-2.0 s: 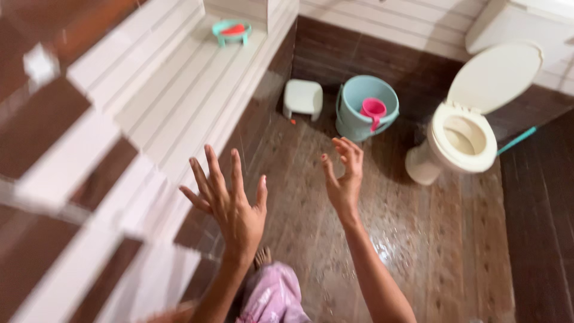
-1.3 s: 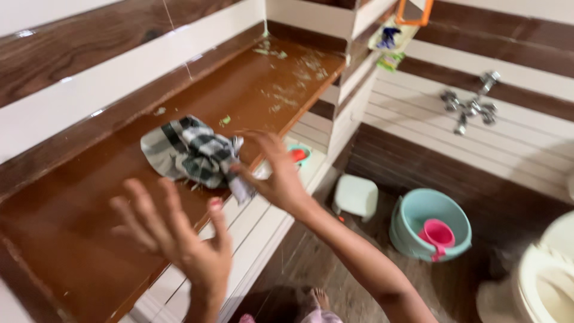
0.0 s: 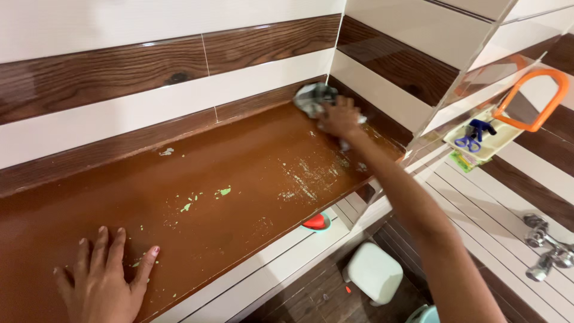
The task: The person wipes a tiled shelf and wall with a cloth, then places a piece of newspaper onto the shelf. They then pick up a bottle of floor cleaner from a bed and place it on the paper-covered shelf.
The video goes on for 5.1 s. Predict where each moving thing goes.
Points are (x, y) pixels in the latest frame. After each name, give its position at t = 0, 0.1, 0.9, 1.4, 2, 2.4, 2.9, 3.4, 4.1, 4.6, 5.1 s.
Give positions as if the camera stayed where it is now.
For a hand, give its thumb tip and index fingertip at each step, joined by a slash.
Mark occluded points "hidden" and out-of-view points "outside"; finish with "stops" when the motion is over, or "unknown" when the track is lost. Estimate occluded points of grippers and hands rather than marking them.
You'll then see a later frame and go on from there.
checkered cloth: (317, 100) (338, 109) (254, 135) (236, 126) outside outside (214, 161) (50, 199) outside (20, 288) hidden
left hand: (153, 253)/(118, 230) (157, 252)/(124, 229) (141, 280)/(109, 251) outside outside outside outside outside outside outside unknown
right hand: (314, 124)/(318, 102) (337, 125)/(345, 110) (255, 163)/(257, 140) (234, 139)/(252, 140) outside outside (182, 152)/(187, 140) (12, 196)/outside outside (11, 286)/outside unknown

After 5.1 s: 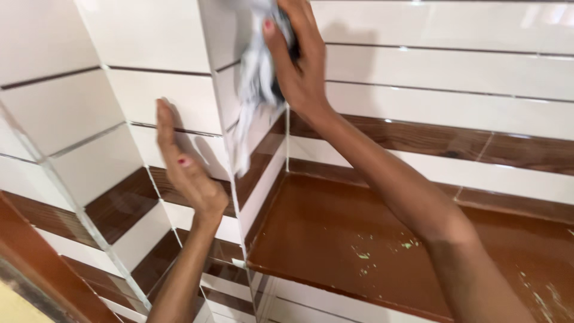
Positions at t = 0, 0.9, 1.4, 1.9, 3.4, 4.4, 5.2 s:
checkered cloth: (260, 63) (247, 107) (240, 128) outside outside outside outside
left hand: (184, 158)/(165, 107) (232, 151)/(193, 94) (130, 138)/(61, 55) (217, 8)/outside (388, 11)/outside (372, 25)/(361, 23) (366, 29)/(355, 34)

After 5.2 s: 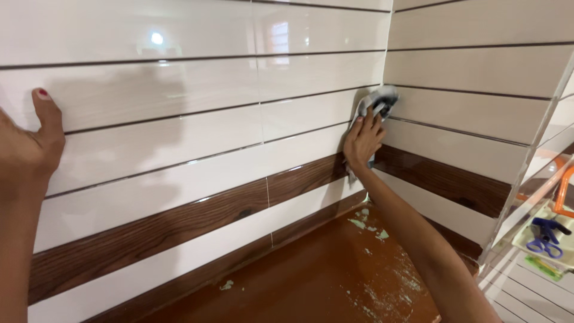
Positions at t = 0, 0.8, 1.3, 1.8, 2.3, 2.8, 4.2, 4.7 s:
checkered cloth: (376, 108) (263, 70) (373, 107) (403, 122) (437, 140) (447, 199) (373, 229) outside
left hand: (42, 109)/(24, 121) (213, 154)/(202, 115) (272, 141)/(264, 102) (274, 142)/(263, 102) (280, 149)/(267, 106) (280, 157)/(268, 116) (237, 217)/(241, 183) (184, 223)/(184, 188)
right hand: (359, 120)/(369, 109) (270, 89)/(262, 63) (366, 120)/(369, 103) unknown

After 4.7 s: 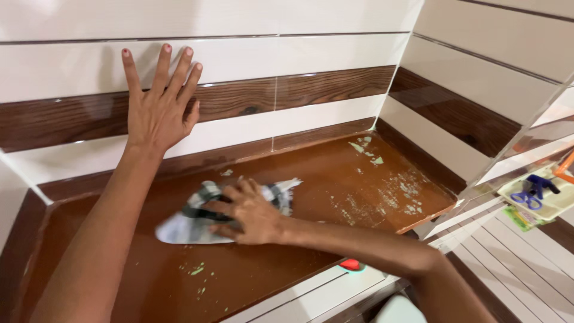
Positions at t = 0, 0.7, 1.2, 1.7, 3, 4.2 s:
checkered cloth: (211, 214) (230, 170) (61, 260) (125, 238) (350, 184) (443, 190)
left hand: (195, 101)/(197, 64) (68, 153)/(53, 109) outside (8, 242)/outside (273, 219)/(260, 184) (271, 223)/(261, 186)
right hand: (220, 229)/(209, 204) (215, 183)/(225, 165) (68, 281)/(63, 260) (146, 245)/(126, 227) (344, 198)/(348, 178) (442, 204)/(445, 200)

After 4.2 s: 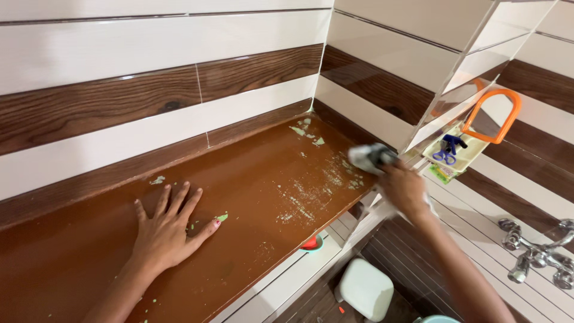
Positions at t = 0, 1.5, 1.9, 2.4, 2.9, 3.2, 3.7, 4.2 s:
checkered cloth: (377, 161) (290, 244) outside outside outside (178, 295) outside outside
left hand: (215, 226)/(198, 189) outside outside outside outside outside outside outside
right hand: (377, 173)/(379, 169) (292, 253)/(295, 244) outside (241, 307)/(231, 298) (211, 296)/(210, 284) (183, 276)/(181, 265) (144, 316)/(136, 310) outside

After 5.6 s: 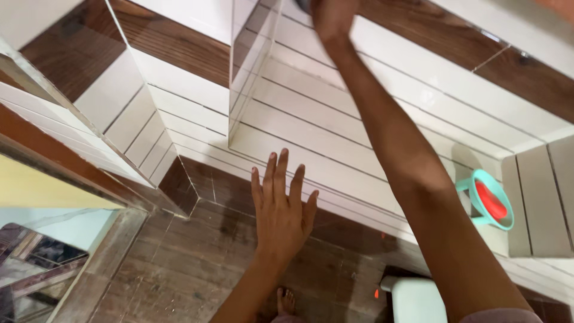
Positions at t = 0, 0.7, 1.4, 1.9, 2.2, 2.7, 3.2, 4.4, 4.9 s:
checkered cloth: (303, 5) (413, 144) (493, 159) (523, 221) (536, 248) (443, 166) (570, 215) (425, 156) (456, 217)
teal soap dish with red soap: (490, 200) (490, 200) (481, 200) (458, 180) (408, 167) (356, 137) (282, 116) (325, 94) (325, 94)
left hand: (315, 191)/(299, 167) (394, 194)/(386, 174) (475, 210)/(471, 222) (437, 165)/(424, 179) (390, 161)/(378, 181) (338, 138)/(330, 157) (271, 120)/(275, 133) (309, 131)/(306, 135) (354, 139)/(349, 144)
right hand: outside/(330, 3) (388, 178)/(395, 161) (375, 201)/(384, 178) (433, 171)/(446, 160) (474, 271)/(481, 269) (370, 212)/(384, 198) (515, 244)/(542, 230) (371, 199)/(389, 180) (390, 249)/(404, 230)

